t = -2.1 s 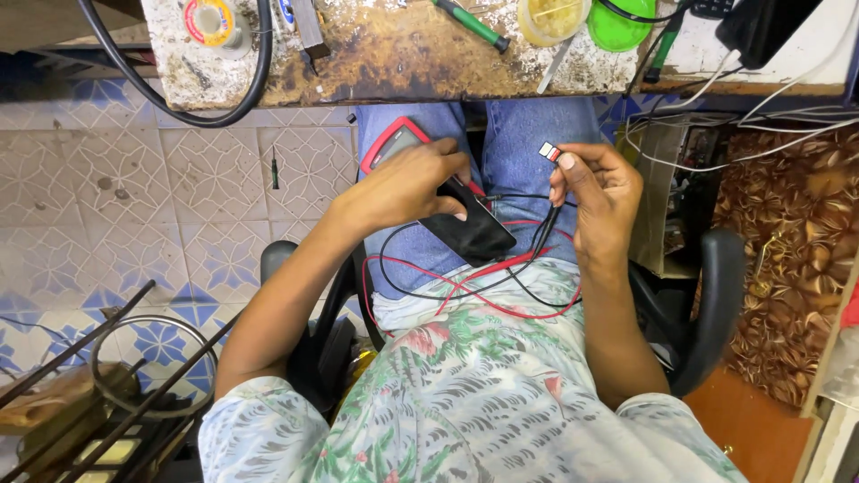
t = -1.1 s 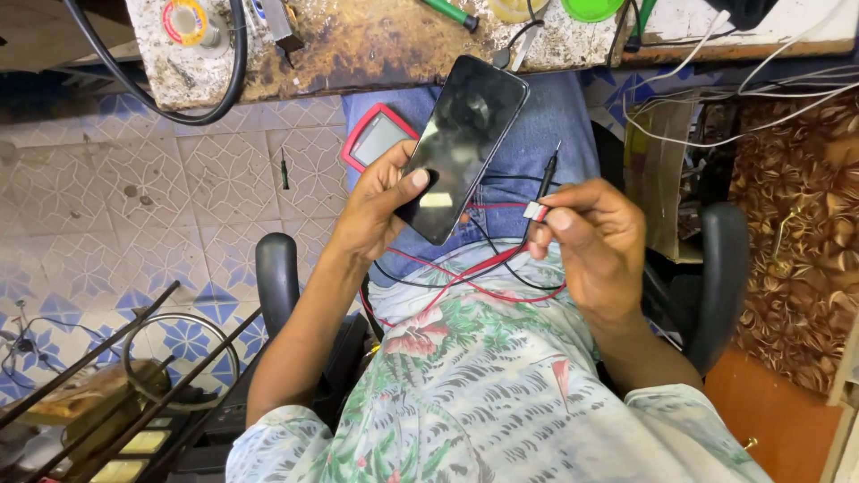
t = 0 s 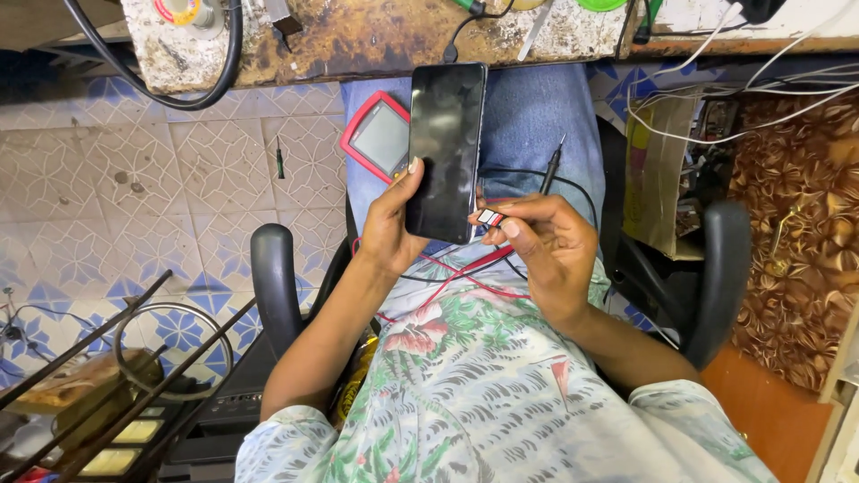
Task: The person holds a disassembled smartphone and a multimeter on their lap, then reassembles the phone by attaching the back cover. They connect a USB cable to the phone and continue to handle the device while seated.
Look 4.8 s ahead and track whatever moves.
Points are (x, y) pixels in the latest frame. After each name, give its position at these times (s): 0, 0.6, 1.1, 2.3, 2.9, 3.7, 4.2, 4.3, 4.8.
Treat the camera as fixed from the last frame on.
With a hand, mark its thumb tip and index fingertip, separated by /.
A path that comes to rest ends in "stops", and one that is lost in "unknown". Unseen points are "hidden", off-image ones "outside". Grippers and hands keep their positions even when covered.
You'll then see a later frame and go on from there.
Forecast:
black smartphone: (446, 152) (435, 150) (431, 150) (425, 144) (431, 147) (438, 152) (435, 150) (435, 151) (441, 156)
SIM tray with red and white card: (491, 217) (492, 216) (496, 213) (476, 211) (474, 212) hidden hidden hidden hidden
left hand: (423, 166)/(453, 160) (430, 165)/(462, 173) (432, 177)/(453, 174) (427, 165)/(441, 175) (434, 163)/(443, 170) (438, 158)/(445, 155) stops
right hand: (507, 225)/(502, 214) (509, 223)/(505, 211) (509, 219)/(505, 209) (490, 212)/(485, 200) (483, 212)/(479, 199) (473, 212)/(474, 199) (475, 216)/(472, 198) (474, 218)/(473, 199) (475, 220)/(476, 207)

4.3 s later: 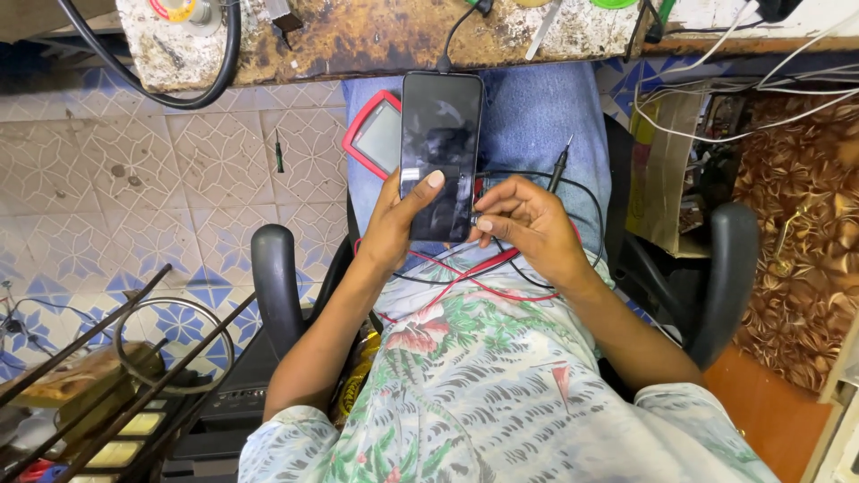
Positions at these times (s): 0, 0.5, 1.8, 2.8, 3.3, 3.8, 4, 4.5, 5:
black smartphone: (440, 157) (446, 161) (449, 167) (456, 171) (455, 173) (437, 164) (442, 166) (442, 172) (436, 171)
left hand: (442, 172)/(450, 162) (443, 170)/(450, 165) (451, 188)/(456, 184) (448, 187)/(456, 182) (450, 184)/(456, 182) (434, 179)/(445, 179) (439, 181)/(451, 183) (442, 185)/(452, 187) (437, 181)/(446, 182)
right hand: (479, 224)/(478, 204) (480, 227)/(481, 213) (476, 231)/(479, 220) (472, 242)/(474, 235) (473, 242)/(477, 234) (487, 231)/(473, 205) (486, 235)/(477, 200) (480, 243)/(475, 209) (477, 252)/(468, 223)

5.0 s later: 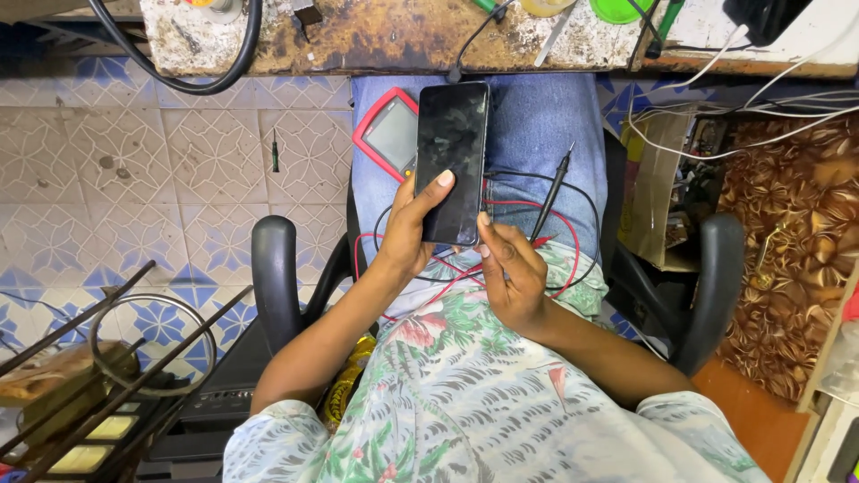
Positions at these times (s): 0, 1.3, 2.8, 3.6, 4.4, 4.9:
black smartphone: (451, 164) (453, 164) (458, 176) (416, 229) (423, 238) (421, 238)
left hand: (452, 173)/(459, 176) (457, 174)/(457, 171) (457, 203)/(459, 178) (420, 226)/(413, 192) (424, 234)/(418, 204) (427, 232)/(421, 203)
right hand: (487, 245)/(481, 215) (492, 233)/(491, 196) (519, 254)/(505, 235) (456, 231)/(430, 227) (454, 228)/(428, 233) (450, 229)/(427, 243)

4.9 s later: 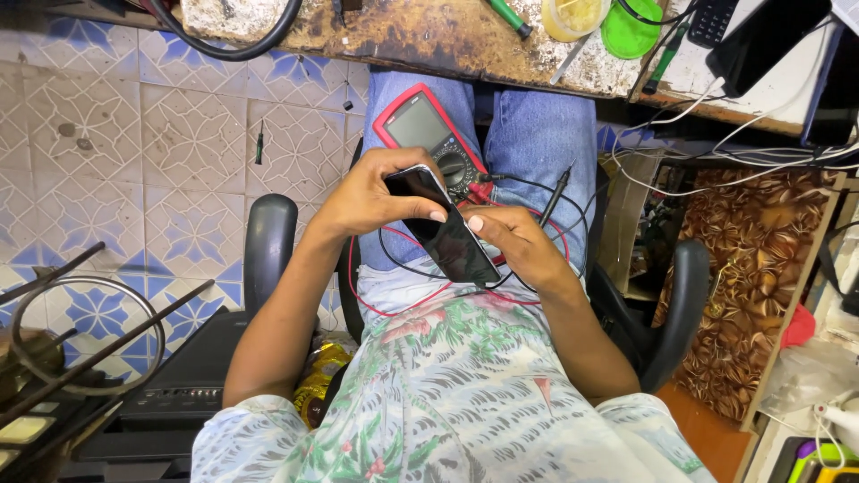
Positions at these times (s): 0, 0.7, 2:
black smartphone: (442, 224) (444, 223) (453, 200)
left hand: (450, 217)/(447, 189) (453, 213)/(449, 187) (395, 174)/(481, 158)
right hand: (470, 218)/(444, 231) (473, 219)/(447, 229) (502, 210)/(484, 212)

